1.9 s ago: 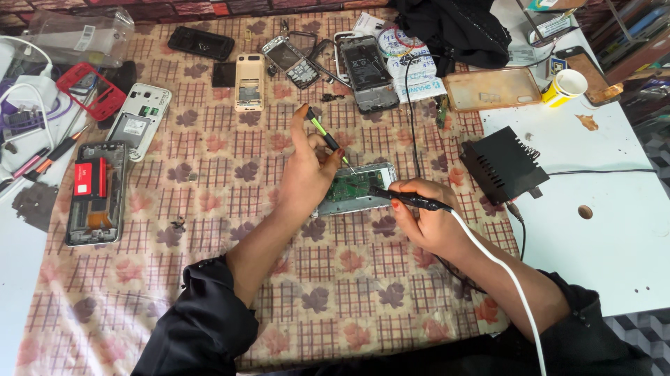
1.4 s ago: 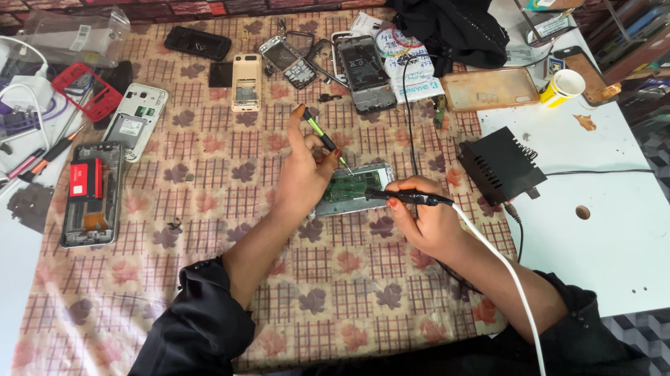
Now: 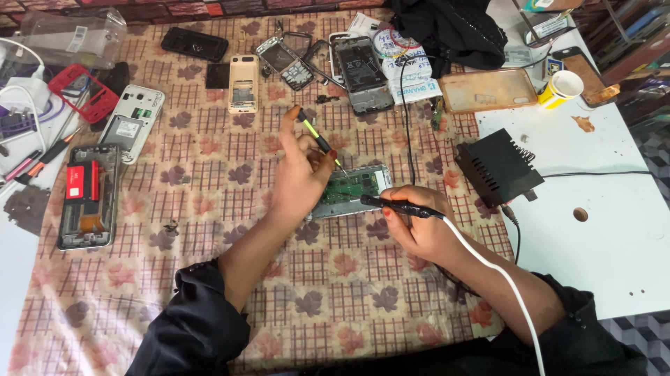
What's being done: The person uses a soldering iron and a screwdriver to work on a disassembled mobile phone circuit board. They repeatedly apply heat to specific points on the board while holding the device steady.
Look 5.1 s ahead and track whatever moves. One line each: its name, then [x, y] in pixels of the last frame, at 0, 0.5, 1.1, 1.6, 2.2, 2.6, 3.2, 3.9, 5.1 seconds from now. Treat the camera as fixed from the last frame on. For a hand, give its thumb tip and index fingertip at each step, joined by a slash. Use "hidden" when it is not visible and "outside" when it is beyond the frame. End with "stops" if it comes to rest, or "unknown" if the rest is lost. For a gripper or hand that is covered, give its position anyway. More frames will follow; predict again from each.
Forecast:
black soldering iron with white cord: [403, 207] [402, 208] [401, 207] [402, 206] [401, 205] [400, 207] [398, 211] [394, 215] [392, 218]
left hand: [329, 157]/[293, 110] [325, 160]/[294, 111] [331, 163]/[305, 112] stops
right hand: [386, 210]/[397, 192] [384, 213]/[395, 193] [383, 212]/[395, 194] [385, 211]/[394, 194] [385, 211]/[389, 194] [382, 211]/[391, 195] [379, 217]/[394, 197] [376, 219]/[388, 203] [375, 222]/[386, 204]

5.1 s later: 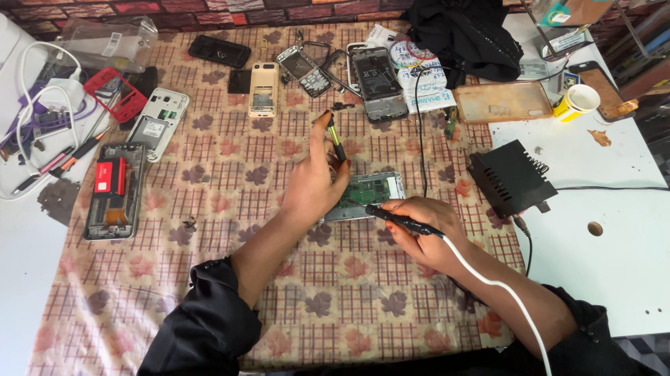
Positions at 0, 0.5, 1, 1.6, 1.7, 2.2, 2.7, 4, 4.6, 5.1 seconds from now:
black soldering iron with white cord: [404, 221] [402, 219] [402, 222] [401, 223] [401, 223] [409, 220] [408, 220] [422, 190] [419, 196] [409, 219]
right hand: [386, 225]/[398, 207] [385, 223]/[396, 207] [384, 226]/[395, 209] [384, 227]/[393, 210] [383, 227]/[395, 210] [390, 224]/[401, 210] [391, 223]/[399, 210] [408, 196]/[414, 187] [405, 202]/[410, 193] [388, 222]/[396, 213]

